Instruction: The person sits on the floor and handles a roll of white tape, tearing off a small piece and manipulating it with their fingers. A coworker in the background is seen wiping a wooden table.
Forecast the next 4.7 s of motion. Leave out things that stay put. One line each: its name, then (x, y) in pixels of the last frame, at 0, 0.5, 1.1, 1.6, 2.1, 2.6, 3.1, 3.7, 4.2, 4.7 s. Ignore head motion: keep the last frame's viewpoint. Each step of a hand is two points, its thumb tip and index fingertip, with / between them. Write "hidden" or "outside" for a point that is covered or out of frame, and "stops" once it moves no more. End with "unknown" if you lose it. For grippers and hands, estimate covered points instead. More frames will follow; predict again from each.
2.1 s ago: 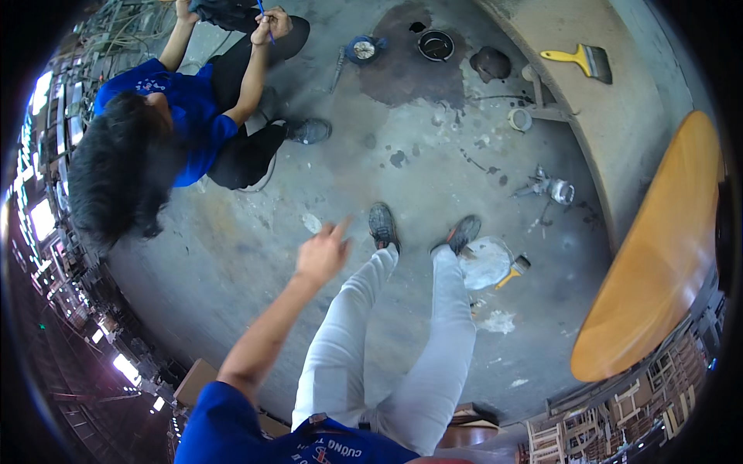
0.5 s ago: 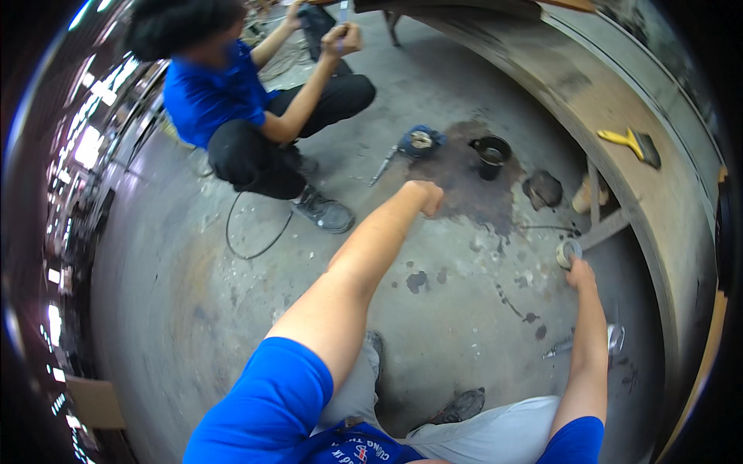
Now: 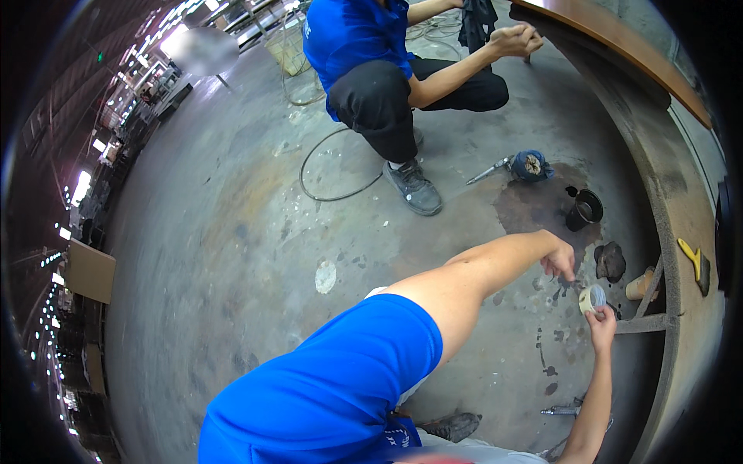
roll of white masking tape: (593, 299) (605, 266) (606, 267) (606, 256) (635, 231) (648, 258) (628, 249) (613, 225) (633, 260) (650, 318)
left hand: (569, 284)/(568, 276) (590, 282)/(601, 258) (591, 272)/(592, 263) (590, 274)/(595, 261) (628, 234)/(627, 235) (635, 270)/(643, 264) (614, 277)/(623, 259) (600, 256)/(612, 240) (619, 296)/(632, 283) (619, 336)/(638, 331)
right hand: (588, 316)/(595, 313) (626, 278)/(618, 272) (626, 267)/(623, 264) (623, 264)/(623, 248) (627, 247)/(649, 230) (651, 279)/(666, 267) (644, 280)/(649, 272) (625, 258)/(630, 254) (641, 300)/(647, 289) (634, 363)/(641, 364)

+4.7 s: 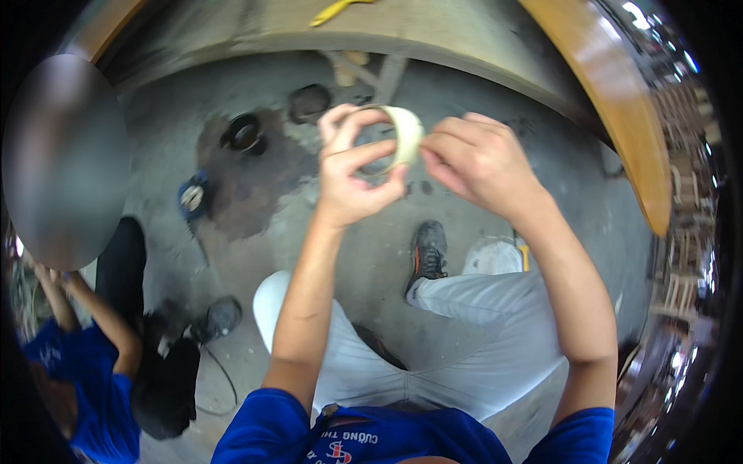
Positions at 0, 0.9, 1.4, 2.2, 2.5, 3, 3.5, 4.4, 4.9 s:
roll of white masking tape: (389, 144) (403, 137) (340, 135) (376, 172) (371, 178) (335, 180) (353, 188) (357, 179) (364, 184)
left hand: (393, 173)/(397, 147) (403, 167)/(406, 144) (354, 160)/(349, 141) (394, 193)/(373, 115) (391, 200)/(375, 152) (357, 191)/(337, 145) (375, 197)/(363, 152) (379, 193)/(366, 147) (385, 193)/(374, 151)
right hand: (435, 161)/(442, 154) (448, 158)/(443, 146) (384, 144)/(396, 135) (414, 168)/(417, 158) (403, 168)/(408, 159) (359, 156)/(354, 149) (369, 145)/(371, 145) (370, 131)/(381, 133) (354, 145)/(360, 135)

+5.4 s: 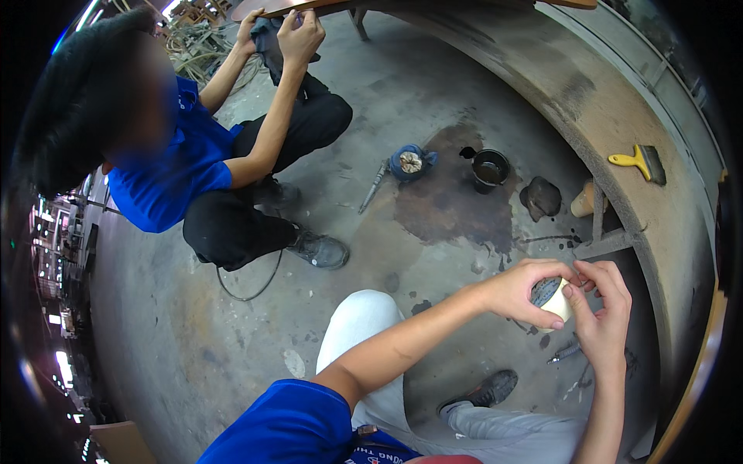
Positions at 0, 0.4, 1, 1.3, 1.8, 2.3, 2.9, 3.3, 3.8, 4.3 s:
roll of white masking tape: (550, 300) (550, 297) (563, 319) (565, 320) (542, 315) (546, 315) (540, 310) (543, 313) (534, 321) (523, 323)
left hand: (553, 328)/(573, 285) (552, 326)/(573, 278) (559, 348)/(583, 302) (559, 348)/(580, 306) (538, 330)/(565, 297) (536, 342)/(566, 293) (556, 297)/(566, 280) (549, 323)/(572, 281) (544, 332)/(558, 307) (533, 319)/(554, 306)
right hand: (571, 290)/(579, 264) (574, 291)/(576, 278) (584, 305)/(587, 303) (592, 298)/(594, 297) (582, 282)/(577, 285) (586, 272)/(582, 275) (587, 275)/(584, 278) (572, 281)/(579, 272) (565, 286)/(570, 289) (562, 287)/(567, 290)

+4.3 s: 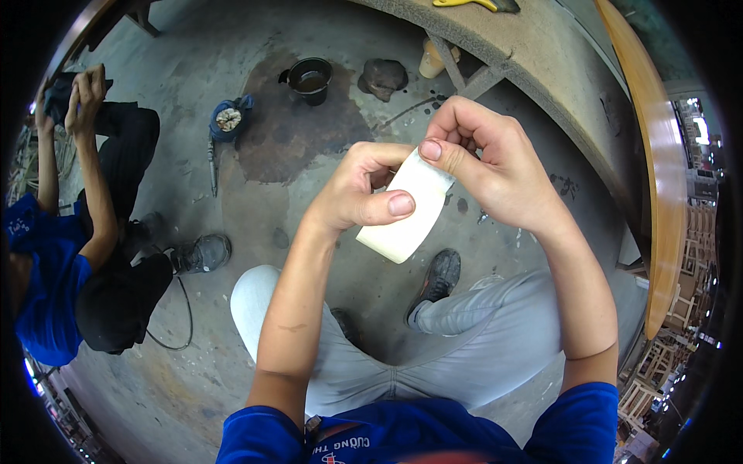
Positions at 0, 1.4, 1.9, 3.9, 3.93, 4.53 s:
roll of white masking tape: (403, 211) (416, 148) (461, 167) hidden hidden (393, 147)
small piece of white tape: hidden (591, 112) (631, 164) (612, 182) (611, 178) (522, 136)
left hand: (406, 202)/(436, 172) (444, 178)/(427, 125) (479, 177)/(490, 150) (421, 181)/(439, 159) (425, 180)/(441, 158) (455, 119)/(488, 151)
right hand: (425, 147)/(436, 147) (606, 101)/(590, 102) (640, 161)/(627, 156) (624, 185)/(624, 164) (622, 181)/(622, 160) (535, 158)/(527, 122)

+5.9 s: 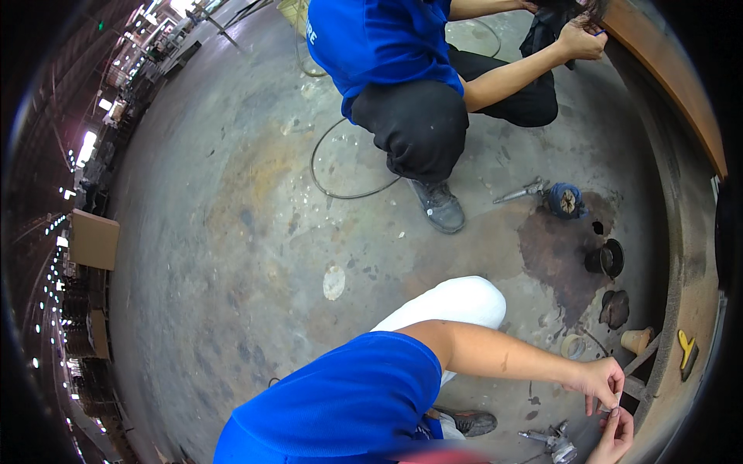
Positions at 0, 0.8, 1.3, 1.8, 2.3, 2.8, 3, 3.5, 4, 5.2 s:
small piece of white tape: (614, 409) (605, 413) (609, 419) (609, 424) (611, 424) (611, 424) (612, 422) (607, 429) (610, 444) (611, 445)
left hand: (611, 406)/(613, 399) (606, 415)/(611, 410) (605, 419)/(605, 415) (602, 427)/(604, 423) (606, 425)/(607, 421) (605, 425)/(609, 420) (607, 421)/(611, 417) (604, 433)/(608, 428) (608, 448)/(607, 446) (602, 453)/(605, 449)
right hand: (616, 411)/(616, 409) (617, 416)/(611, 418) (615, 422)/(615, 421) (614, 430)/(606, 436) (616, 426)/(604, 439) (617, 426)/(605, 439) (619, 423)/(608, 434) (614, 434)/(602, 446) (613, 455)/(602, 461) (610, 456)/(606, 460)

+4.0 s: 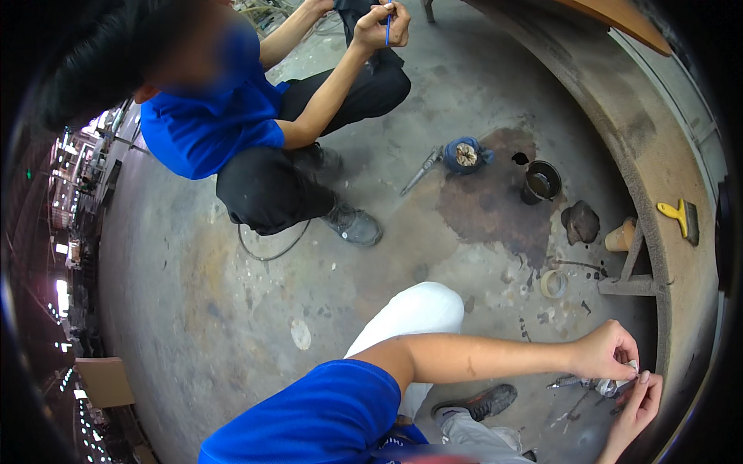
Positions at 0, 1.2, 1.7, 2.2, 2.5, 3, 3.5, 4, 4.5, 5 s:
small piece of white tape: (634, 368) (632, 372) (629, 379) (617, 377) (617, 380) (632, 379) (625, 384) (626, 365) (633, 366) (636, 359)
left hand: (629, 376)/(628, 373) (622, 387)/(626, 379) (616, 391)/(620, 384) (619, 384)/(619, 380) (615, 389)/(614, 390) (628, 389)/(627, 388) (615, 388)/(614, 383) (622, 375)/(616, 372) (625, 371)/(626, 365) (628, 368)/(633, 363)
right hand: (646, 375)/(636, 385) (639, 382)/(635, 388) (641, 380)/(633, 397) (628, 385)/(630, 379) (629, 386)/(629, 391) (645, 379)/(642, 388) (639, 376)/(627, 400) (629, 373)/(631, 374) (648, 362)/(640, 378) (649, 354)/(639, 374)

